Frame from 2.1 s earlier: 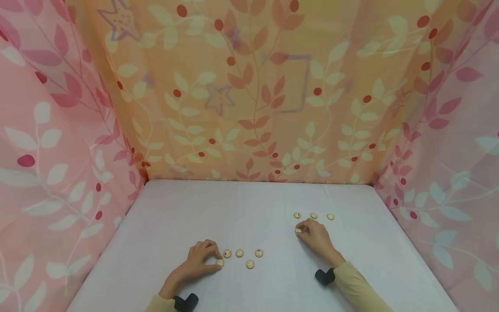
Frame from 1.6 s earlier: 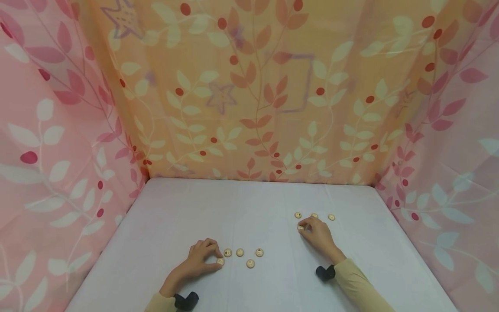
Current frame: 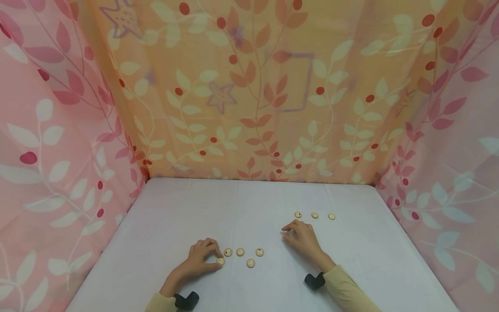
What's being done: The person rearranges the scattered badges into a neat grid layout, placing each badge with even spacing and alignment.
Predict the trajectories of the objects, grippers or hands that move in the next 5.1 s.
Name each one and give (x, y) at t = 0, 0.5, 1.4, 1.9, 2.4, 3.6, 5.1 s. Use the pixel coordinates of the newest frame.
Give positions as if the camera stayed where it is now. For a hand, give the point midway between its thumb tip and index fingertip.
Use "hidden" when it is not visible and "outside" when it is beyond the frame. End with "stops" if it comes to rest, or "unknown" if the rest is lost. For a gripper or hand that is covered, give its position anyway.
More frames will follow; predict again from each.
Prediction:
round wooden badge with dark mark: (260, 252) (260, 252) (260, 251) (259, 252) (260, 252) (278, 243) (307, 233)
right hand: (282, 236) (270, 243) (255, 254) (255, 254) (256, 255) (275, 245) (305, 235)

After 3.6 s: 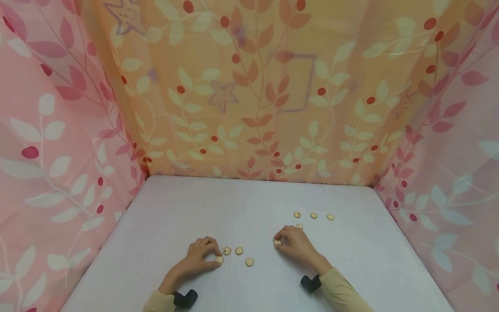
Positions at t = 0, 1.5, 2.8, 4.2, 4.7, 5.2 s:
round wooden badge with dark mark: (277, 243) (306, 233) (317, 229) stops
right hand: (274, 244) (304, 235) (315, 230) (311, 230) (301, 230) (290, 233)

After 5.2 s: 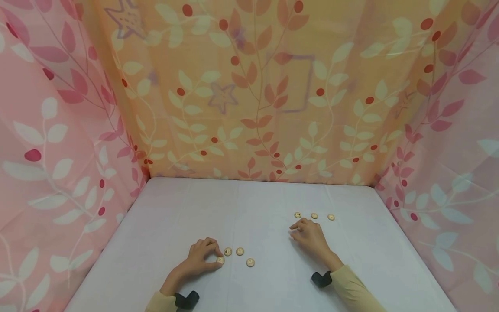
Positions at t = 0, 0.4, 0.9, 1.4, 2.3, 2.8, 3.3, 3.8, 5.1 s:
round wooden badge: (250, 262) (250, 262) (250, 262) (250, 262) (250, 262) (250, 262) (250, 262) (251, 262) (285, 239)
right hand: (291, 233) (280, 238) (271, 242) (262, 249) (249, 263) (249, 265) (248, 264) (251, 265) (286, 242)

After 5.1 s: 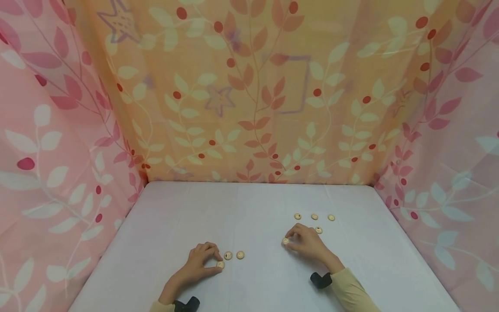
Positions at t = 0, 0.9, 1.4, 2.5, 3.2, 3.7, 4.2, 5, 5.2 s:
round wooden badge: (285, 241) (308, 233) (319, 230) (337, 230) stops
right hand: (286, 244) (308, 236) (320, 233) (338, 233) (339, 234) (338, 232) (327, 230) (305, 231) (300, 232)

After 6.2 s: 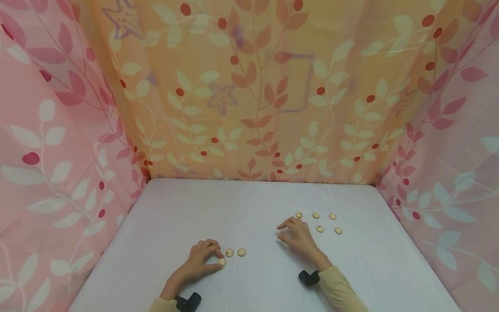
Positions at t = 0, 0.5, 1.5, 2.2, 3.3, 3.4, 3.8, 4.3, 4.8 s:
round wooden badge: (242, 252) (242, 252) (242, 252) (240, 253) (244, 251) (246, 250) (251, 248) (258, 246) (267, 244)
right hand: (277, 235) (263, 239) (241, 250) (239, 255) (243, 254) (244, 253) (249, 251) (257, 248) (266, 247)

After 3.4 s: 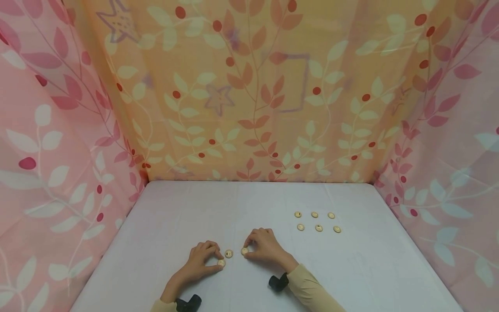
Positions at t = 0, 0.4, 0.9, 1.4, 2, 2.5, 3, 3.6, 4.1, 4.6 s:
round wooden badge: (245, 250) (250, 248) (258, 246) (267, 244) (278, 242) (288, 240) (298, 240) (303, 242) stops
right hand: (244, 254) (249, 251) (256, 249) (265, 248) (277, 245) (289, 244) (298, 244) (304, 244) (305, 245) (299, 242)

